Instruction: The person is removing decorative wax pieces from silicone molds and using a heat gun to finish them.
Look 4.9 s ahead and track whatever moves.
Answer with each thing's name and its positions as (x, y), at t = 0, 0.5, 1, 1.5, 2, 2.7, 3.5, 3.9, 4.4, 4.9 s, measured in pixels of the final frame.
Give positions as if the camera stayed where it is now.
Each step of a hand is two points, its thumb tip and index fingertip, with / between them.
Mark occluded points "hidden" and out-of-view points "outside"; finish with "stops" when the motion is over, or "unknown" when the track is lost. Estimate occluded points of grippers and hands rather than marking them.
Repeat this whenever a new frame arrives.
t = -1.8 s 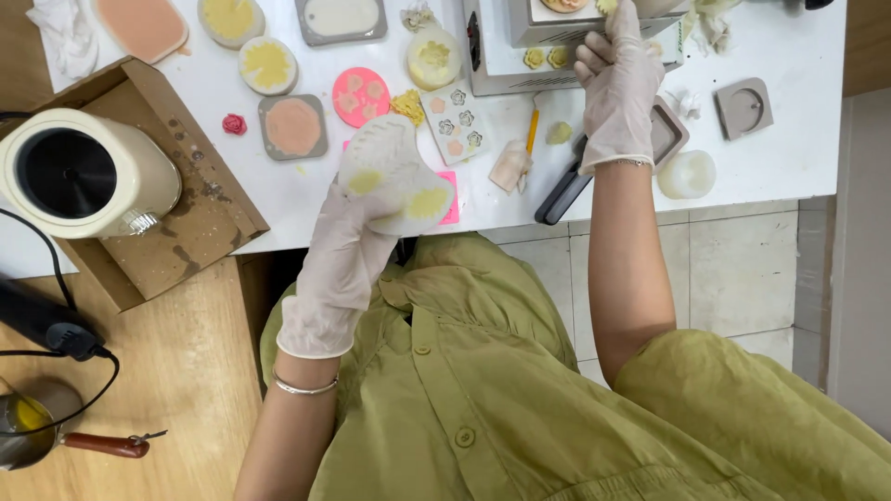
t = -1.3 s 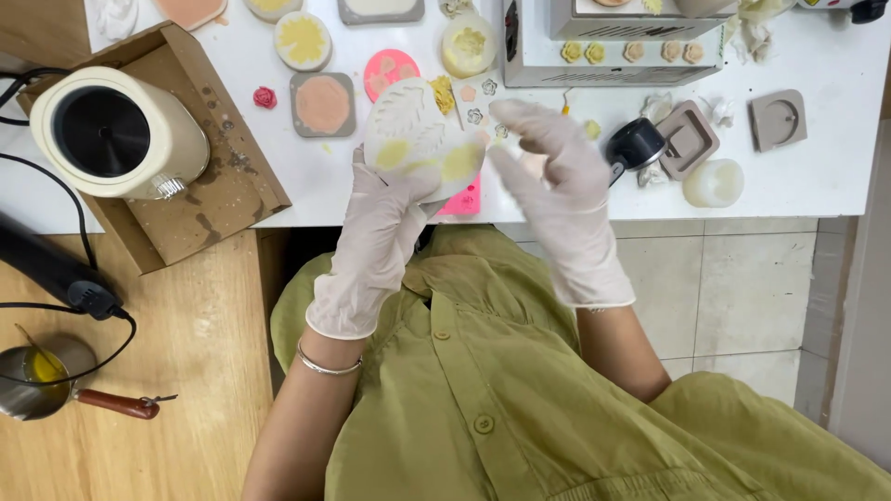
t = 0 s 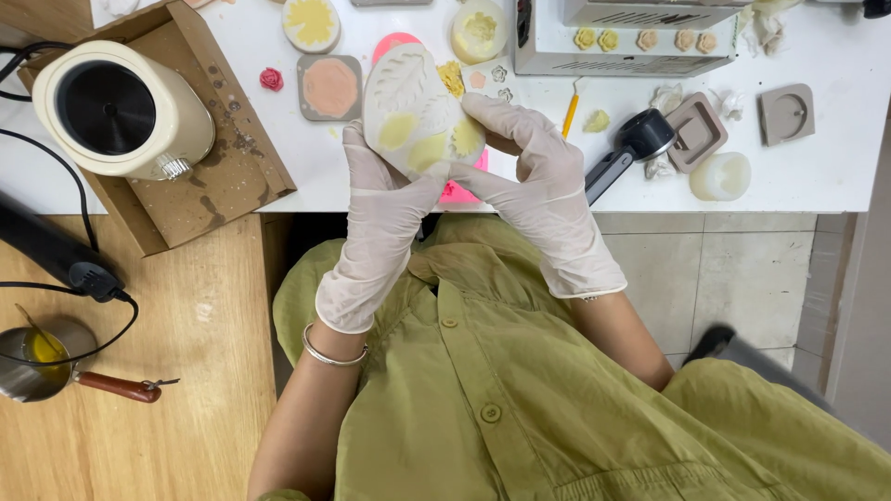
white silicone leaf mold: (418, 111) (414, 113) (417, 112) (415, 115) (414, 115) (412, 119) (412, 121) (413, 120) (419, 124) (353, 155)
pale yellow wax leaf: (466, 136) (463, 135) (467, 135) (464, 133) (464, 133) (466, 129) (462, 119) (465, 117) (471, 115) (519, 109)
left hand: (443, 167)/(396, 116) (440, 166)/(387, 114) (440, 166)/(387, 114) (440, 166)/(386, 116) (439, 163)/(387, 107) (446, 159)/(393, 118) (444, 163)/(390, 120) (442, 164)/(394, 123) (444, 165)/(395, 124) (373, 184)/(329, 149)
right hand: (449, 174)/(470, 104) (448, 170)/(471, 98) (452, 164)/(472, 100) (453, 166)/(481, 85) (455, 162)/(481, 86) (457, 155)/(472, 113) (468, 146)/(470, 125) (473, 139)/(471, 121) (485, 127)/(486, 130) (550, 97)/(528, 101)

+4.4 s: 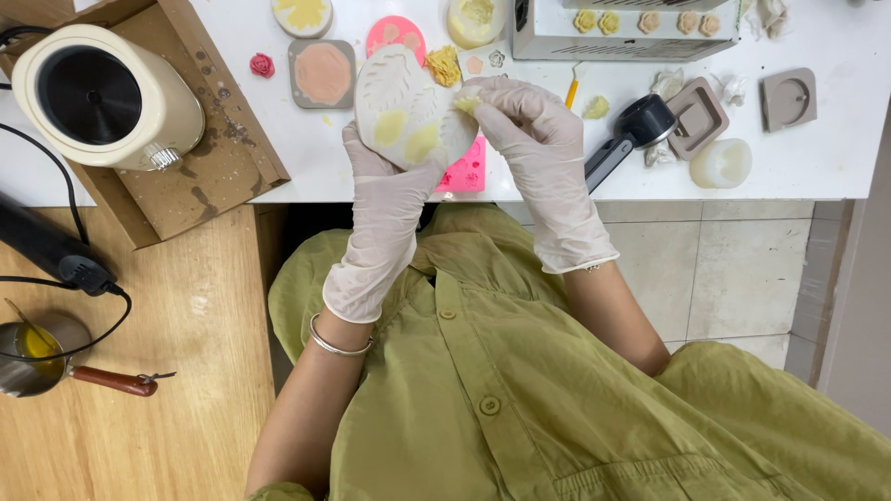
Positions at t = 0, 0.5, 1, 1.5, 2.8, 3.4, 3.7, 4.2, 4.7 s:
white silicone leaf mold: (411, 110) (345, 144) (324, 163) (339, 163) stops
pale yellow wax leaf: (466, 102) (516, 95) (507, 103) (483, 116) (482, 122) (483, 121) (486, 120) (482, 127) (489, 116)
left hand: (440, 154)/(388, 113) (368, 175)/(322, 139) (357, 178)/(344, 170) (388, 149)/(384, 133) (478, 142)/(469, 134) (480, 145)/(470, 137) (478, 145)/(467, 138) (454, 122)/(472, 118) (458, 100)/(485, 102)
right hand: (480, 114)/(482, 117) (548, 82)/(525, 86) (536, 92)/(528, 98) (511, 106)/(506, 112) (500, 95)/(477, 107) (501, 95)/(477, 105) (511, 85)/(487, 105) (508, 97)/(501, 113) (656, 134)/(666, 146)

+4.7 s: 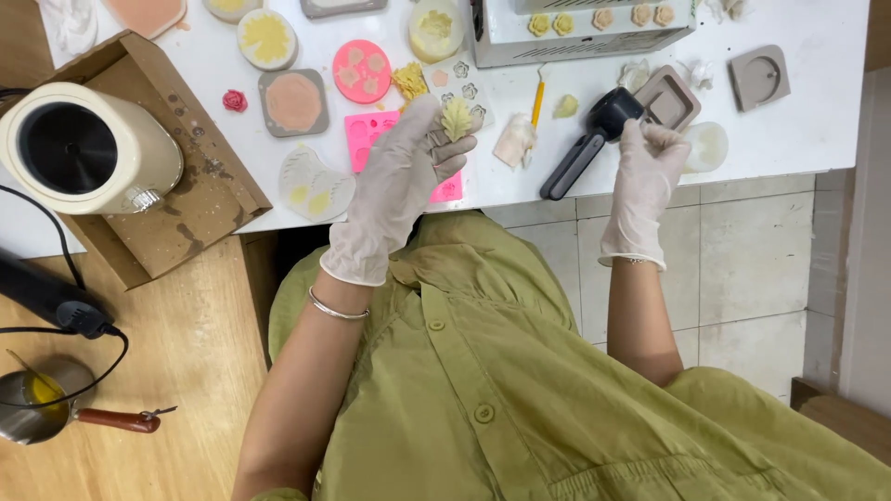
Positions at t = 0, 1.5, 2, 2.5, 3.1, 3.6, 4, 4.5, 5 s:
pale yellow wax leaf: (455, 118) (472, 133) (471, 132) (474, 131) (474, 136) (471, 132) (470, 134) (471, 133) (464, 121)
left hand: (422, 106)/(451, 105) (476, 146)/(467, 139) (474, 146)/(465, 136) (472, 147)/(461, 138) (472, 149)/(466, 136) (471, 147)/(463, 132) (472, 148)/(463, 135) (473, 148)/(463, 134) (465, 142)/(463, 118)
right hand: (631, 121)/(644, 131) (478, 104)/(474, 119) (478, 103)/(471, 118) (503, 80)/(486, 119) (483, 104)/(470, 119) (505, 83)/(486, 118) (485, 110)/(479, 122) (488, 114)/(479, 121) (588, 141)/(621, 143)

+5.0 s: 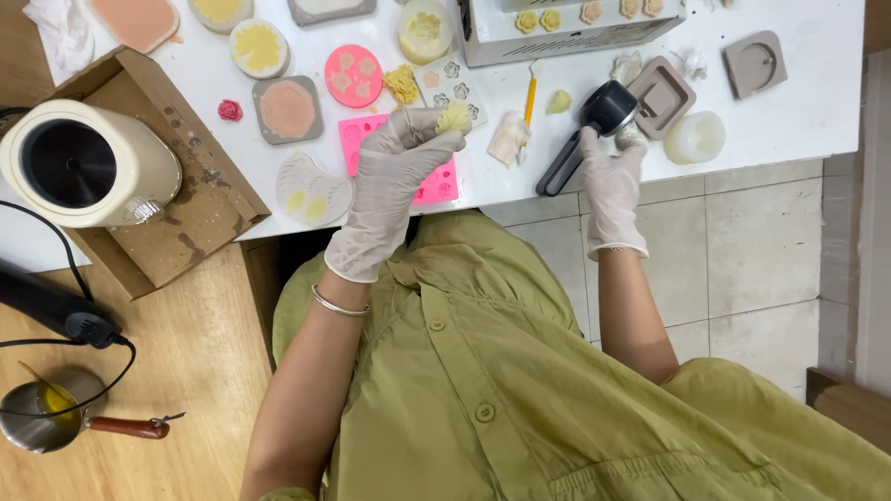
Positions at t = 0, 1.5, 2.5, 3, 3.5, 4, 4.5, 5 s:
pale yellow wax leaf: (452, 118) (442, 100) (441, 94) (435, 94) (434, 101) (438, 107) (436, 110) (427, 119)
black handheld blower (heat gun): (592, 131) (558, 118) (512, 156) (539, 130) (531, 85) (505, 83) (487, 89) (470, 98)
left hand: (455, 139)/(451, 115) (409, 105)/(433, 91) (419, 109)/(432, 96) (415, 107)/(427, 93) (408, 103)/(428, 93) (404, 96)/(433, 93) stops
right hand: (585, 132)/(619, 133) (587, 132)/(550, 108) (516, 192)/(515, 136) (540, 158)/(535, 130) (535, 133)/(558, 90) (527, 117)/(531, 67) (522, 120)/(520, 70) (513, 125)/(507, 76)

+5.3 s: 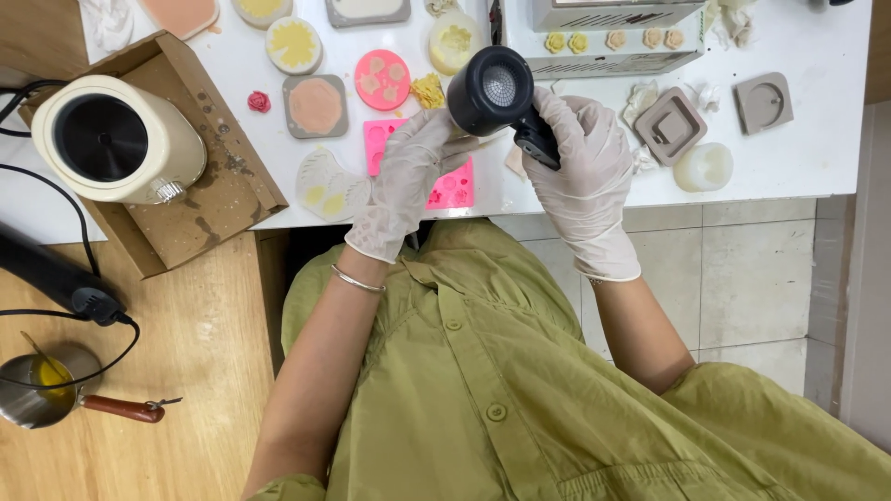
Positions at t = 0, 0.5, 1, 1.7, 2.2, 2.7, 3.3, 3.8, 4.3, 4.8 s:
pale yellow wax leaf: (457, 125) (460, 122) (447, 122) (442, 114) (440, 111) (442, 104) (442, 113) (444, 118) (449, 118) (451, 121)
black handheld blower (heat gun): (503, 104) (512, 93) (498, 104) (501, 78) (495, 92) (512, 75) (505, 100) (496, 110) (500, 105) (513, 100)
left hand: (441, 115)/(460, 112) (433, 110)/(461, 111) (431, 109)/(449, 111) (400, 94)/(440, 105) (406, 98)/(440, 100) (429, 116)/(439, 100) (447, 131)/(445, 108) (449, 128)/(449, 116) (453, 126)/(455, 120) (414, 104)/(444, 108)
right hand: (536, 136)/(539, 89) (538, 128)/(546, 81) (523, 135)/(527, 93) (526, 116)/(532, 74) (524, 124)/(523, 81) (537, 114)/(542, 68) (537, 126)/(534, 86) (533, 131)/(524, 93) (537, 132)/(530, 91) (543, 129)/(542, 88)

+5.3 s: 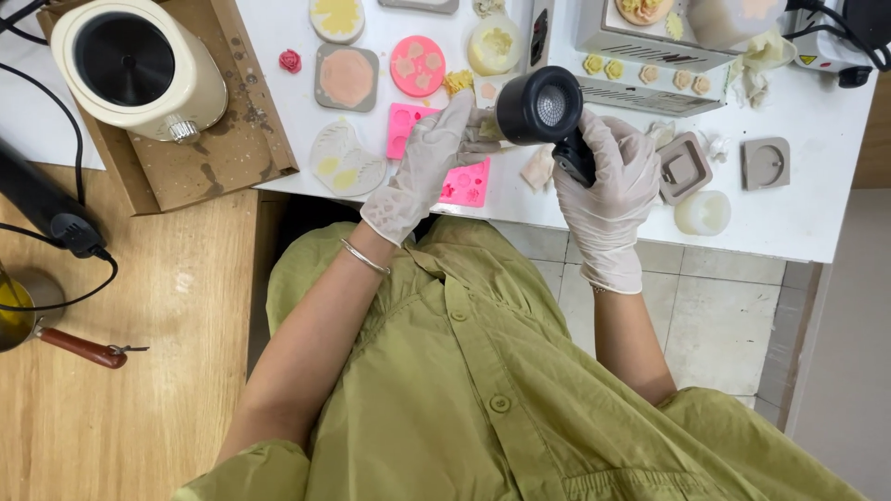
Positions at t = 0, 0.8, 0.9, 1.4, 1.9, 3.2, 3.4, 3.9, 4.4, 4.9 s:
pale yellow wax leaf: (489, 128) (492, 124) (496, 125) (489, 129) (494, 127) (498, 131) (499, 132) (496, 133) (495, 134) (508, 138)
black handheld blower (heat gun): (548, 120) (550, 122) (560, 118) (547, 129) (551, 120) (540, 132) (558, 119) (553, 122) (551, 128) (566, 138)
left hand: (464, 104)/(487, 109) (479, 111)/(491, 116) (478, 109)/(490, 115) (478, 108)/(496, 113) (480, 109)/(494, 115) (483, 116)/(496, 121) (483, 118)/(495, 124) (485, 117)/(496, 126) (485, 117)/(495, 128) (495, 118)/(509, 130)
right hand: (572, 153)/(584, 112) (575, 154)/(584, 115) (578, 152)/(593, 114) (568, 159)/(579, 121) (572, 151)/(583, 112) (567, 158)/(575, 122) (574, 150)/(589, 115) (570, 155)/(583, 118) (570, 161)/(581, 122) (587, 167)/(598, 133)

